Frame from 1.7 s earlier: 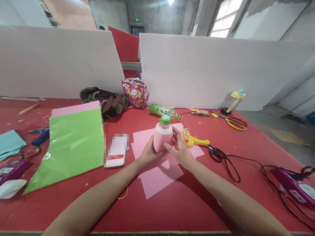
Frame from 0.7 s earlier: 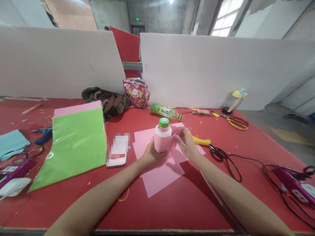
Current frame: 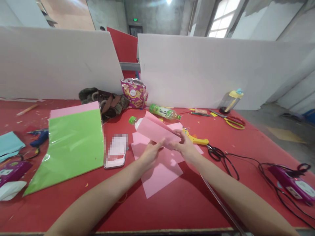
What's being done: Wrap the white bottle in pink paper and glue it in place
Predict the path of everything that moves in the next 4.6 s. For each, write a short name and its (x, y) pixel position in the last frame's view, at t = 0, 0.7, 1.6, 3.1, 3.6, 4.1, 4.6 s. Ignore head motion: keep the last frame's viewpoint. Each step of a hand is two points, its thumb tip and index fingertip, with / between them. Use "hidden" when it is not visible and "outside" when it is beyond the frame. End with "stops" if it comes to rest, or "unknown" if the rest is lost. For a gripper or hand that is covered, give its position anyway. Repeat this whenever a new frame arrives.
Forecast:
white bottle with green cap: (138, 123) hidden hidden hidden hidden hidden (162, 130)
pink wrapping paper sheet: (157, 132) (163, 149) (163, 148) (162, 147) (159, 144) (156, 141) (161, 138)
left hand: (165, 140)/(164, 141) (155, 145)/(151, 138) (153, 143)/(154, 143) (151, 140)/(152, 140) (151, 136)/(150, 140) (151, 133)/(146, 130) (170, 140)/(162, 124)
right hand: (171, 143)/(173, 133) (175, 153)/(172, 145) (176, 150)/(182, 147) (177, 140)/(180, 140) (172, 151)/(170, 143) (162, 148)/(159, 136) unknown

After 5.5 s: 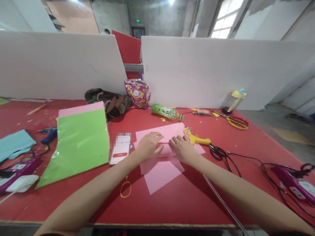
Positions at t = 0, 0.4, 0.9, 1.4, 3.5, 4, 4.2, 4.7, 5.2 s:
yellow glue gun: (196, 139) (196, 139) (196, 139) (196, 139) (191, 142) (182, 142) (178, 142) (198, 134) (196, 133)
left hand: (164, 146)/(167, 141) (163, 143)/(166, 146) (159, 143)/(162, 145) (159, 144)/(158, 149) (158, 152)/(156, 148) (158, 151)/(159, 148) (159, 151)/(159, 150) (160, 152)/(160, 149) (160, 154)/(159, 150)
right hand: (175, 150)/(172, 146) (178, 150)/(176, 145) (184, 139)/(190, 145) (185, 140)/(183, 140) (186, 151)/(182, 142) unknown

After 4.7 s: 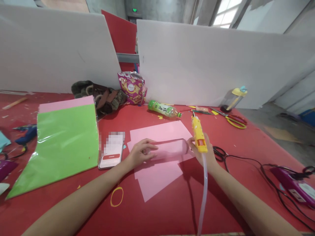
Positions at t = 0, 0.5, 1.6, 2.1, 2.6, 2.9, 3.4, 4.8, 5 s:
pink wrapping paper sheet: (169, 150) (169, 151) (170, 149) (168, 150) (165, 149) stops
yellow glue gun: (198, 134) (197, 133) (196, 130) (189, 139) (178, 139) (175, 138) (174, 134) (169, 134) (169, 134)
right hand: (188, 141)/(192, 138) (184, 141)/(185, 138) (184, 138)/(188, 134) (184, 147)/(185, 147) (178, 147)/(175, 140) (178, 146)/(175, 139) (177, 142)/(173, 137) (170, 145)/(171, 145) (170, 145)/(170, 144)

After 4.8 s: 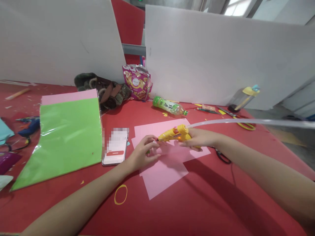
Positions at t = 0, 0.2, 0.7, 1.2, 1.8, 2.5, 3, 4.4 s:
yellow glue gun: (176, 134) (176, 134) (176, 133) (181, 133) (193, 133) (209, 131) (220, 128) (212, 132)
right hand: (178, 145)/(177, 145) (178, 146)/(177, 144) (178, 145)/(182, 147) (183, 145)/(194, 148) (193, 143)/(207, 149) (209, 141)/(223, 150) (218, 137)/(228, 147) (211, 142)/(221, 151)

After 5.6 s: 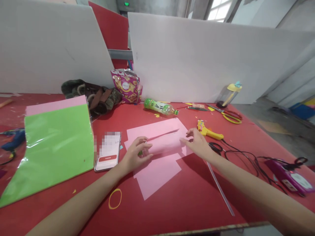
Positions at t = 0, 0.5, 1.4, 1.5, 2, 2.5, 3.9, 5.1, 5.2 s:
pink wrapping paper sheet: (166, 143) (165, 142) (165, 143) (164, 143) (165, 143) (165, 144) (166, 144) (158, 148) (158, 148)
left hand: (151, 152)/(151, 147) (150, 152)/(150, 146) (150, 152)/(151, 146) (150, 152)/(151, 146) (150, 152)/(151, 146) (150, 153)/(155, 144) (151, 155)/(158, 145) stops
right hand: (181, 139)/(186, 135) (179, 137)/(178, 131) (179, 137)/(179, 133) (179, 137)/(179, 133) (179, 138)/(178, 132) (179, 137)/(179, 133) (178, 140)/(179, 129) (162, 148)/(160, 148) (162, 147)/(161, 149)

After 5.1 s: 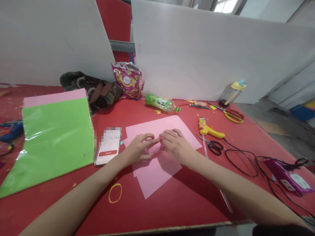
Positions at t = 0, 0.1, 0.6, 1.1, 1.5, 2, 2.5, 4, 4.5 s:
pink wrapping paper sheet: (158, 145) (158, 145) (159, 145) (166, 143) (168, 143) stops
black scissors: (213, 146) (213, 146) (213, 146) (213, 146) (213, 146) (213, 146) (218, 149) (197, 136) (188, 132)
right hand: (163, 144)/(161, 144) (163, 144)/(162, 146) (162, 146)/(162, 146) (173, 142)/(174, 141) (182, 134)/(183, 136) (189, 132)/(188, 130) (225, 152)/(221, 150) (203, 137)/(198, 138) (184, 135)/(186, 136)

